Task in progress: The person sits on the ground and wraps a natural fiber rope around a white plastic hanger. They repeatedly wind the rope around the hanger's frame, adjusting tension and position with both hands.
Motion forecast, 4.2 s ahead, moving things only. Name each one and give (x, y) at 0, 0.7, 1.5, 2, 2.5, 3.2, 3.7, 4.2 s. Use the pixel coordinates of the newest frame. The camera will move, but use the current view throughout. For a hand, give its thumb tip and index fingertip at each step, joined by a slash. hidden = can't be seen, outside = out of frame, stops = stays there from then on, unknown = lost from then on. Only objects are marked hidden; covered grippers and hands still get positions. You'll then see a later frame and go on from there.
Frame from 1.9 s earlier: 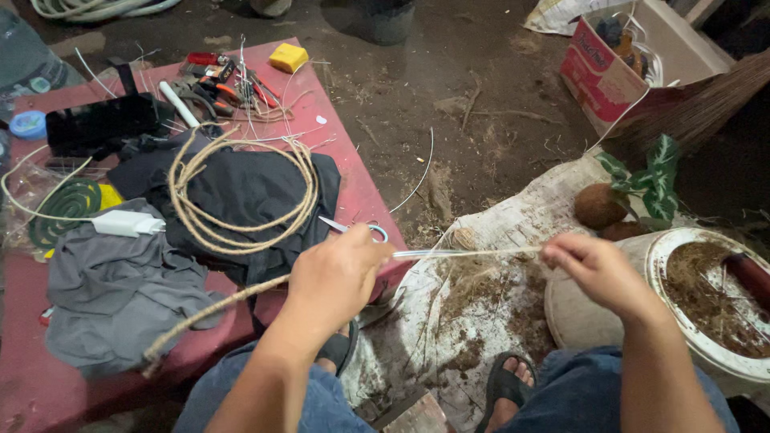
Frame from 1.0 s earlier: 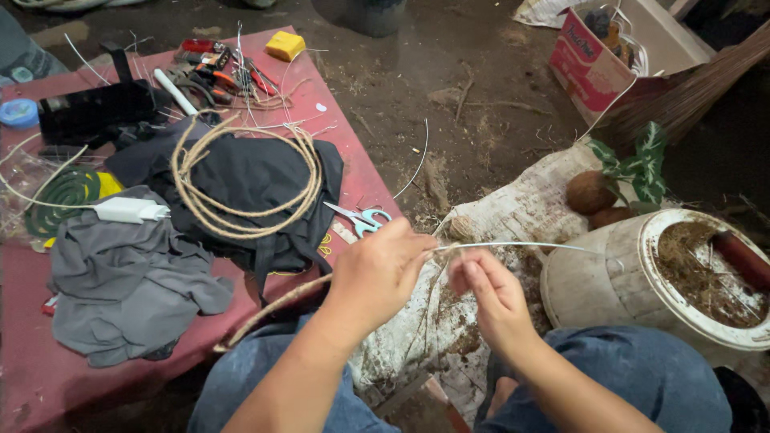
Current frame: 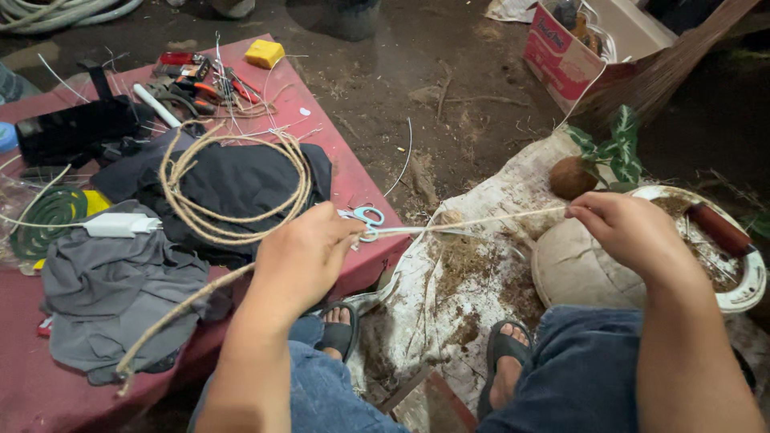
white wire hanger partly wrapped in rope: (373, 231) (396, 197) (406, 179) (352, 206) (370, 197) (355, 184) (344, 199) (381, 191)
jute twine: (493, 219) (426, 205) (416, 211) (446, 163) (396, 199) (392, 208) (414, 163) (395, 199)
left hand: (354, 239)/(362, 231) (381, 208)/(386, 197) (385, 202)/(401, 180) (327, 221)/(340, 210) (348, 215)/(358, 200) (336, 206)/(348, 187) (323, 214)/(336, 199) (363, 207)/(372, 192)
right hand: (572, 210)/(573, 208) (456, 222)/(453, 183) (434, 237)/(444, 234) (505, 135)/(509, 131) (410, 214)/(407, 178) (435, 233)/(438, 229) (489, 146)/(488, 133) (404, 210)/(400, 209)

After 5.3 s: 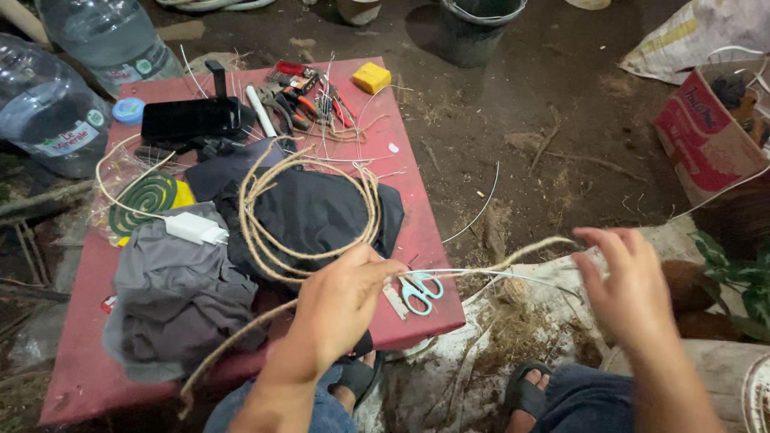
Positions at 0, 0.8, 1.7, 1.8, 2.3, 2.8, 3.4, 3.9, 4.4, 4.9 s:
white wire hanger partly wrapped in rope: (409, 272) (460, 295) (431, 296) (434, 293) (454, 291) (466, 289) (415, 269) (432, 269) (466, 288) (417, 269)
jute twine: (511, 257) (444, 318) (523, 274) (519, 266) (465, 295) (460, 305) (519, 265) (483, 298) (454, 306) (507, 272)
left hand: (384, 280)/(402, 270) (438, 310)/(455, 291) (409, 297)/(429, 293) (408, 295)/(428, 287) (431, 298)/(445, 287) (433, 302)/(458, 286) (388, 279)/(405, 267) (409, 280)/(424, 269) (433, 304)/(462, 282) (387, 279)/(411, 267)
right hand: (580, 256)/(580, 241) (446, 340)/(453, 346) (603, 256)/(604, 250) (580, 258)/(580, 243) (481, 309)/(466, 289) (464, 332)/(468, 331) (601, 268)/(604, 257) (508, 318)/(506, 276) (448, 337)/(452, 339) (574, 279)/(572, 271)

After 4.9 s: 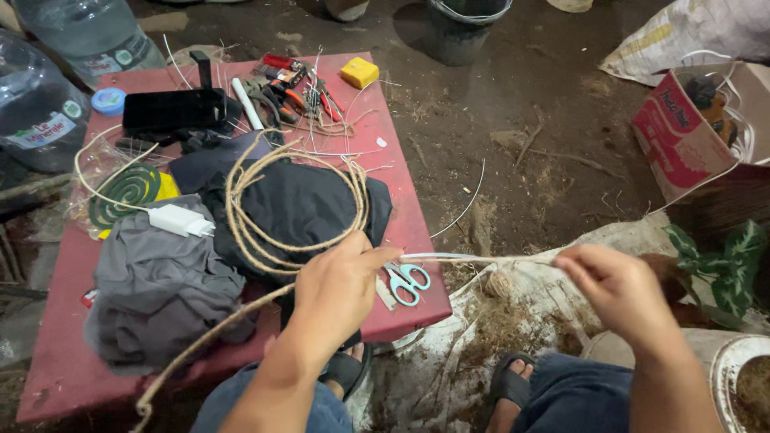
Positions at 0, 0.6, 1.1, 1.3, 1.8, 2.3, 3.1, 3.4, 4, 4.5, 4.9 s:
white wire hanger partly wrapped in rope: (404, 256) (443, 281) (461, 282) (452, 269) (460, 282) (462, 292) (471, 310) (476, 323) (474, 340) (469, 332) (476, 337)
jute twine: (493, 260) (458, 289) (477, 287) (471, 282) (450, 295) (475, 290) (477, 312) (482, 324) (483, 341) stops
left hand: (374, 266)/(398, 254) (411, 287)/(436, 277) (430, 287)/(454, 282) (422, 281)/(442, 268) (425, 294)/(457, 272) (421, 303)/(456, 291) (456, 322)/(459, 314) (461, 334)/(453, 328) (451, 348)/(453, 337) (445, 344)/(457, 327) (457, 348)/(462, 335)
right hand: (557, 267)/(556, 259) (464, 297)/(466, 281) (493, 283)/(499, 276) (484, 305)/(496, 277) (449, 320)/(457, 324) (488, 292)/(501, 289) (482, 317)/(489, 314) (484, 333)/(494, 328) (489, 348)/(508, 347) (490, 342)/(484, 328) (495, 342)/(495, 334)

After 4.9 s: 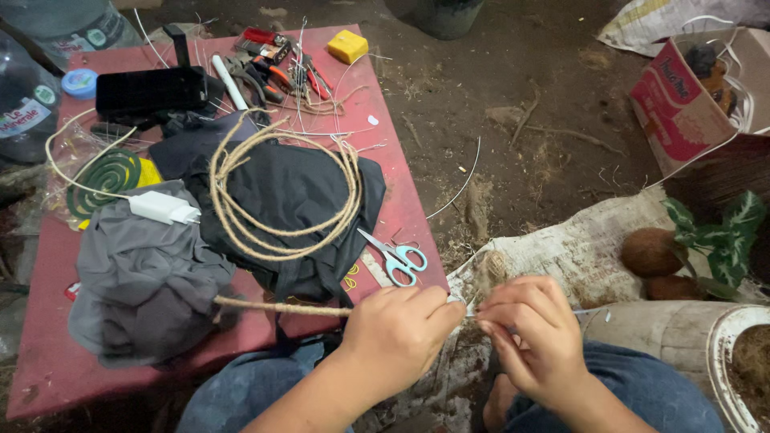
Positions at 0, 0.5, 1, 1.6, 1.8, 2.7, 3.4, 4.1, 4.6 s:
white wire hanger partly wrapped in rope: (469, 316) (473, 298) (482, 289) (482, 301) (484, 301) (460, 282) (439, 299) (426, 249) (440, 308)
jute twine: (475, 316) (477, 304) (479, 298) (486, 303) (487, 305) (472, 301) (551, 266) (439, 347) (504, 279)
left hand: (450, 328)/(455, 315) (452, 315)/(465, 292) (467, 305)/(476, 283) (473, 310)/(475, 298) (477, 310)/(474, 299) (445, 292)/(447, 287) (423, 305)/(427, 301) (406, 264)/(418, 250) (421, 314)/(427, 307)
right hand: (488, 321)/(489, 313) (479, 314)/(489, 296) (493, 292)/(488, 276) (490, 303)/(500, 302) (493, 307)/(503, 309) (474, 327)/(485, 278) (617, 242)/(607, 240) outside/(489, 432) (569, 261)/(560, 266)

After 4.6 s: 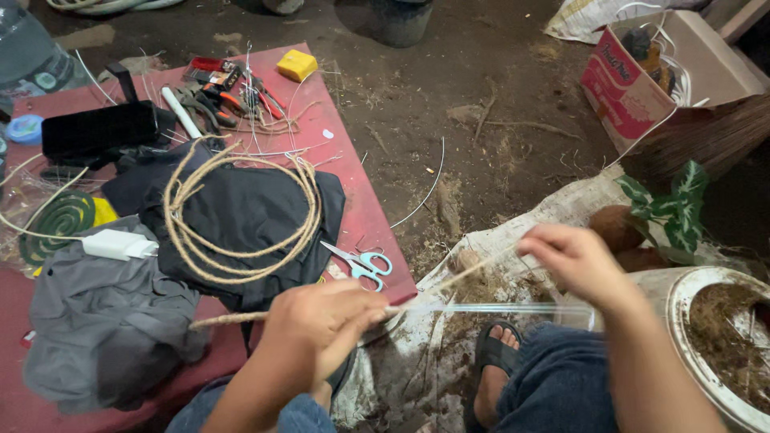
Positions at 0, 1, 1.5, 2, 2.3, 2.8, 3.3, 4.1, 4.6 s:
white wire hanger partly wrapped in rope: (395, 310) (384, 297) (393, 265) (387, 274) (387, 292) (379, 266) (388, 265) stops
jute twine: (463, 274) (497, 264) (395, 322) (426, 363) (473, 269) (413, 300) (407, 354) (401, 303) (419, 352)
left hand: (376, 318)/(382, 311) (369, 303)/(374, 298) (373, 279)/(387, 256) (365, 287)/(377, 274) (363, 298)/(378, 291) (351, 281)/(371, 267) (365, 285)/(384, 266) (356, 277)/(376, 257) (365, 285)/(382, 265)
right hand: (528, 249)/(521, 255) (580, 238)/(575, 242) (417, 398)/(413, 396) (518, 355)/(527, 360) (524, 253)/(526, 259) (443, 311)/(439, 317) outside/(464, 430) (427, 344)/(426, 344) outside/(508, 420)

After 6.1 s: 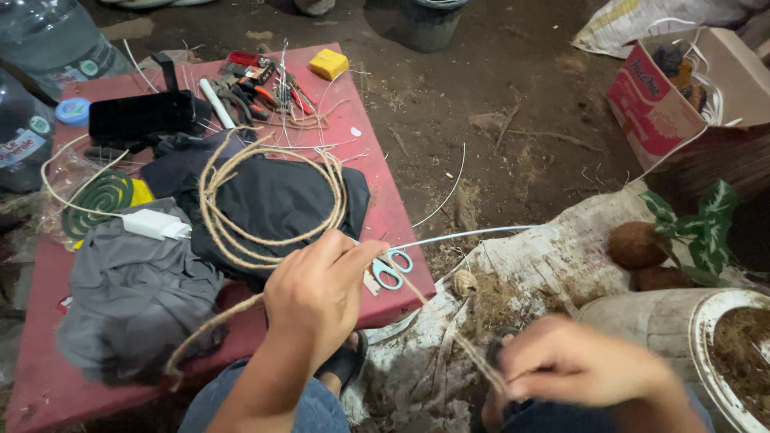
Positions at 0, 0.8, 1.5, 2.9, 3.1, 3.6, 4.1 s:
white wire hanger partly wrapped in rope: (392, 249) (419, 253) (415, 276) (443, 284) (440, 285) (445, 289) (433, 298)
jute twine: (451, 331) (400, 330) (519, 255) (438, 292) (432, 294) (447, 296) (457, 301)
left hand: (362, 268)/(382, 250) (378, 277)/(418, 243) (382, 289)/(405, 272) (414, 300)/(439, 278) (407, 299)/(433, 280) (412, 309)/(436, 288) (419, 310)/(414, 299)
right hand: (521, 394)/(539, 391) (413, 416)/(416, 401) (600, 236)/(588, 242) (440, 303)/(439, 315) (428, 303)/(434, 310) (450, 298)/(453, 274) (466, 304)/(473, 298)

